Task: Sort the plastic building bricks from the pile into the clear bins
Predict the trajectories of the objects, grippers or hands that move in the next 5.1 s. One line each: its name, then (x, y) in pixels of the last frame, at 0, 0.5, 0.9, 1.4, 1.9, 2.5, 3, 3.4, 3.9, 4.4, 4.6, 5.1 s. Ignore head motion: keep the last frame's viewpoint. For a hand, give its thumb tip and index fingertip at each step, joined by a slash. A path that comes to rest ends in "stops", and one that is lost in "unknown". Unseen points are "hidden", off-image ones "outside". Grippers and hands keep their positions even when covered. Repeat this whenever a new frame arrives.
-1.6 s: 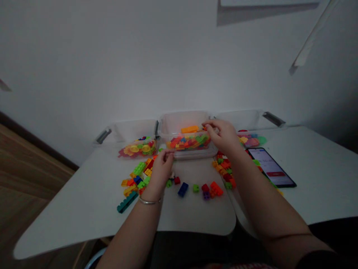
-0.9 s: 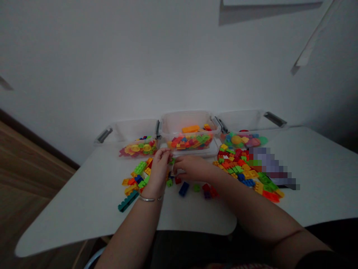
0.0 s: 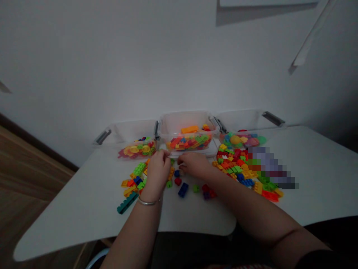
long yellow brick: (171, 172) (174, 169) (177, 166) (180, 157) (181, 152) (207, 123) (201, 131) stops
small red brick: hidden hidden hidden hidden (182, 161) (178, 163) (178, 164) (178, 164) (178, 163) (178, 160) (181, 156) (208, 126)
left hand: (169, 157)/(171, 157) (177, 165)/(174, 168) (176, 158)/(176, 161) (179, 156)/(176, 153) (182, 159)/(178, 153) (179, 158)/(176, 154) (178, 159)/(177, 154) (177, 159)/(176, 154) (178, 157)/(176, 154) (179, 156)/(176, 152) (178, 155)/(176, 152) (178, 155)/(173, 153)
right hand: (181, 167)/(179, 165) (183, 167)/(183, 165) (178, 171)/(177, 162) (184, 164)/(176, 153) (185, 159)/(176, 148) (210, 125)/(205, 121) (207, 128)/(205, 131) (207, 129)/(204, 126) (183, 155)/(184, 152) (180, 163)/(180, 159) (180, 162)/(178, 158) (208, 126)/(204, 125)

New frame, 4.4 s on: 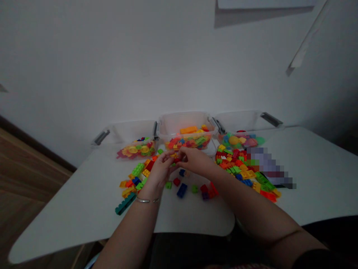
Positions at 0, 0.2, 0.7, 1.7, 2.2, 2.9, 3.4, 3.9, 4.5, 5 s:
small red brick: (177, 160) (179, 157) (206, 126) hidden hidden hidden hidden hidden hidden hidden
small lime green brick: hidden hidden hidden hidden hidden hidden (173, 162) (174, 162) (175, 164) (179, 154)
left hand: (177, 157)/(175, 152) (177, 156)/(175, 152) (177, 155)/(172, 153) (178, 157)/(175, 153) (179, 158)/(174, 151) (181, 159)/(177, 150) (176, 161)/(177, 156) (173, 164)/(175, 160) (174, 166)/(174, 163) (178, 158)/(177, 153)
right hand: (178, 164)/(179, 159) (179, 162)/(177, 158) (207, 127)/(203, 126) (204, 129)/(200, 128) (178, 154)/(179, 155) (177, 155)/(175, 154) (211, 127)/(205, 128) (204, 131)/(206, 135) (208, 127)/(205, 125) (183, 150)/(183, 151)

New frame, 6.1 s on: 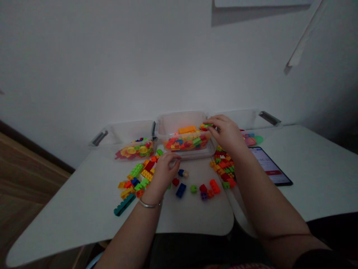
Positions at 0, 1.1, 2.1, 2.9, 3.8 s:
small blue brick: (181, 172) (181, 171) (177, 158) (176, 157) (176, 155)
small white brick: (186, 174) (186, 173) (182, 158) (198, 132) (194, 140)
left hand: (177, 161)/(180, 158) (184, 175)/(187, 168) (182, 161)/(183, 155) (179, 159)/(179, 155) (179, 158)/(177, 153)
right hand: (209, 127)/(202, 125) (209, 126)/(204, 126) (181, 158)/(184, 159) (199, 133)/(195, 133) (199, 130)/(192, 129)

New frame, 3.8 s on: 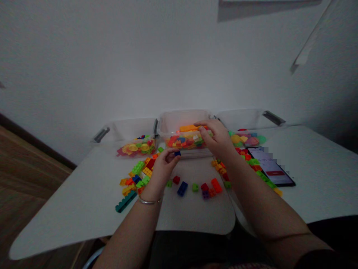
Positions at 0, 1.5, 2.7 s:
small blue brick: (177, 153) (203, 127) hidden
left hand: (180, 156)/(178, 151) (175, 155)/(176, 148) (169, 151)/(170, 148)
right hand: (200, 128)/(193, 127) (206, 128)/(200, 128) (187, 162)/(181, 163)

